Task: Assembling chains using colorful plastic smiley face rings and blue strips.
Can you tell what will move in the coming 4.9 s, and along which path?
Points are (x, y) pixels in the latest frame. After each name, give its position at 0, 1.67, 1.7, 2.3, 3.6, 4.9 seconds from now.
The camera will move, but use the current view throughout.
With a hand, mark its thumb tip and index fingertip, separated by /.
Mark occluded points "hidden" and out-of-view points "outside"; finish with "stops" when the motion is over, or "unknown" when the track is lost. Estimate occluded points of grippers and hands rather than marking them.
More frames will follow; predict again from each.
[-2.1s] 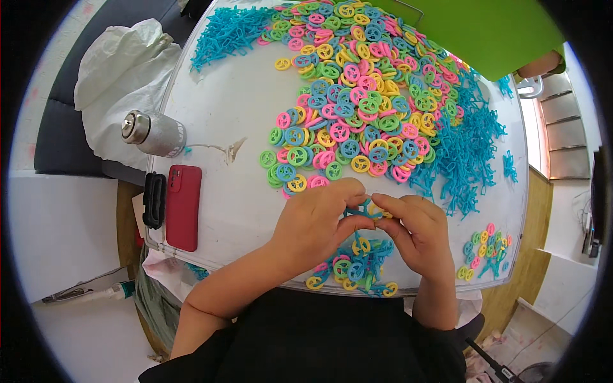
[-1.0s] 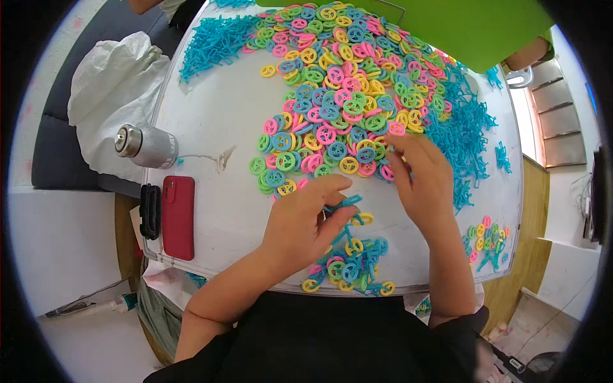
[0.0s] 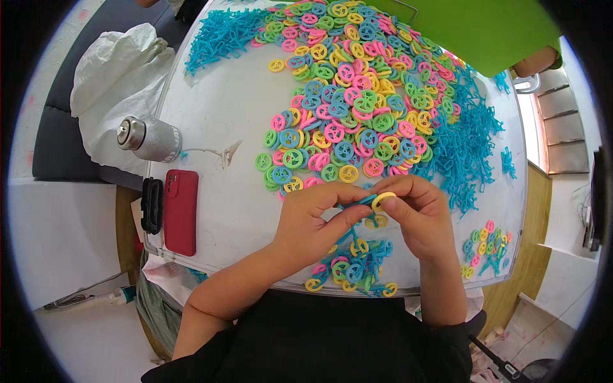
yellow smiley ring: (384, 202) (362, 273) stops
blue plastic strip: hidden hidden hidden (405, 208) (362, 205) (371, 214)
blue smiley ring: (378, 180) (378, 180) (378, 180) (378, 180) (384, 202) (383, 212)
left hand: (364, 213)/(368, 200) (378, 264)/(392, 240) (378, 258)/(390, 233) (372, 219)/(375, 198) (362, 212)/(366, 200) (359, 215)/(359, 205)
right hand: (385, 202)/(383, 196) (436, 204)/(443, 187) (427, 204)/(435, 188) (422, 215)/(421, 208) (388, 203)/(382, 194) (381, 222)/(378, 190)

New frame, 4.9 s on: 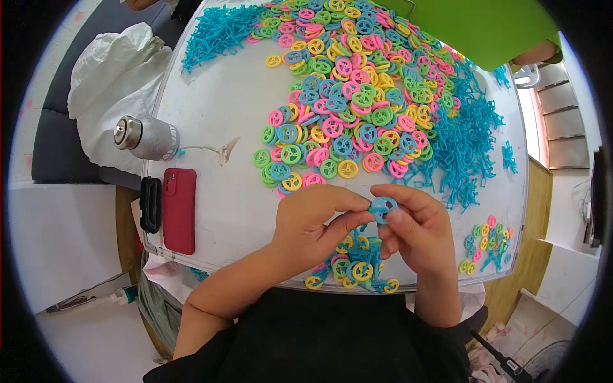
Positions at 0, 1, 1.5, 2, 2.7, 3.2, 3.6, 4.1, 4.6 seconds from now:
blue plastic strip: (371, 211) (353, 196) (355, 189) (362, 192) (367, 204) (359, 213) (365, 214) hidden hidden
blue smiley ring: (368, 133) hidden hidden (388, 184) (381, 196) (376, 210) (383, 210) (378, 251) hidden
left hand: (358, 212)/(358, 201) (356, 205)/(353, 187) (357, 202)/(359, 182) (355, 205)/(360, 187) (357, 210)/(362, 193) (363, 224)/(358, 191) (365, 227)/(359, 202) (365, 262)/(374, 239) (364, 233)/(367, 222)
right hand: (381, 219)/(377, 187) (375, 144)/(369, 129) (382, 148)/(378, 135) (396, 182)/(389, 172) (380, 195)/(378, 174) (376, 226)/(373, 190) (379, 225)/(371, 201) (426, 199)/(427, 186) (422, 212)/(422, 200)

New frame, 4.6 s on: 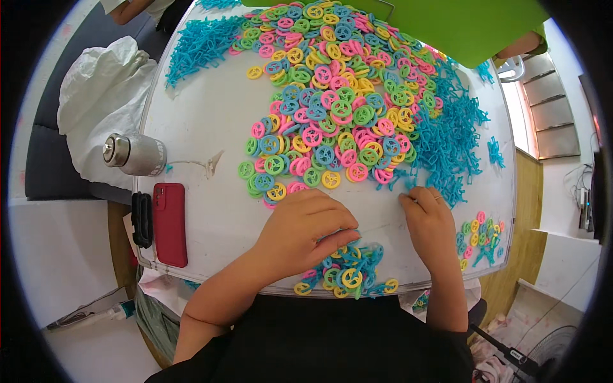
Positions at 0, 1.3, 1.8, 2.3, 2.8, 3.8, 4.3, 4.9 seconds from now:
blue plastic strip: (409, 189) (344, 205) (345, 203) (346, 208) (354, 213) (330, 219) (344, 206) (337, 197)
green smiley ring: (374, 150) (370, 155) (366, 203) (364, 200) (362, 208) (351, 201) (335, 236) (322, 224)
green smiley ring: hidden hidden (344, 146) (344, 146) (344, 146) (344, 146) (344, 146) (366, 167)
left hand: (350, 237)/(352, 226) (342, 213)/(347, 202) (344, 211)/(348, 198) (347, 216)/(346, 203) (343, 221)/(343, 209) (336, 202)/(328, 200) (349, 223)/(344, 196) (339, 208)/(340, 188)
right hand: (409, 212)/(408, 201) (378, 157)/(383, 145) (366, 206)/(363, 183) (366, 201)/(364, 192) (357, 224)/(360, 192) (354, 242)/(343, 231) (371, 190)/(363, 187) (372, 173)/(369, 163)

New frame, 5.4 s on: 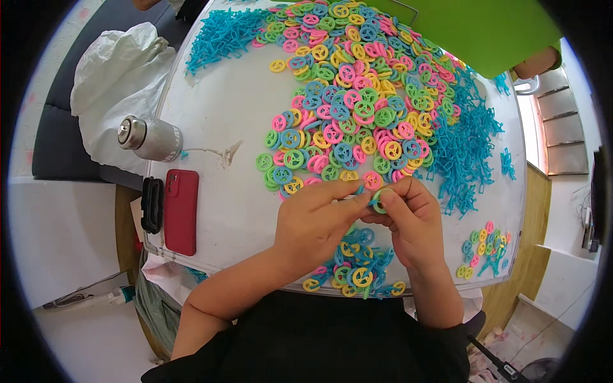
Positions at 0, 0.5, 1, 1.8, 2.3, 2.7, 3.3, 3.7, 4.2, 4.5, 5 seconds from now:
blue plastic strip: (364, 196) (356, 208) (362, 215) (372, 238) (372, 263) (372, 263) (372, 263) hidden hidden hidden hidden
green smiley ring: (380, 200) (378, 204) (376, 210) (387, 234) (385, 261) stops
blue plastic strip: hidden hidden hidden (407, 183) (400, 189) (398, 202) (393, 215) (363, 201) (341, 187) (323, 172) (298, 147)
left hand: (355, 211)/(363, 197) (362, 221)/(361, 193) (362, 226)/(359, 202) (370, 248)/(373, 228) (370, 254)/(375, 233) (369, 241)/(371, 231) (362, 222)/(367, 214) (363, 218)/(358, 175) (342, 187)/(343, 159) (335, 186)/(330, 161) (304, 162)/(294, 140)
right hand: (388, 192)/(382, 189) (380, 209)/(377, 185) (379, 223)/(374, 194) (394, 236)/(385, 215) (416, 195)/(417, 179) (413, 213)/(415, 203) (396, 221)/(397, 207) (376, 188)/(378, 178) (364, 186)/(360, 177) (393, 173)/(392, 153) (351, 214)/(337, 203)

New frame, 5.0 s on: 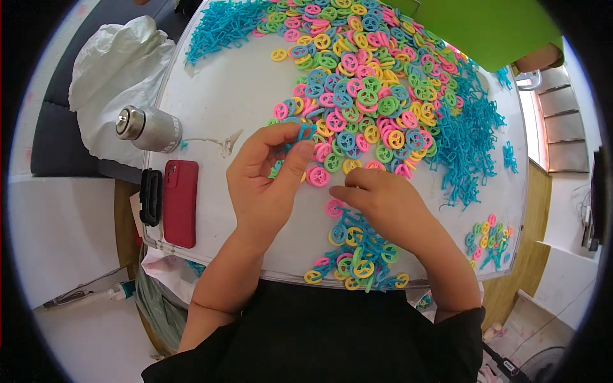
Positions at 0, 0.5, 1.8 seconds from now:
blue plastic strip: (302, 134) (307, 141) (320, 149)
left hand: (308, 149)/(298, 127) (314, 152)/(305, 133) (324, 160)/(317, 142)
right hand: (355, 204)/(340, 193) (347, 223)/(332, 208) (358, 213)/(348, 198)

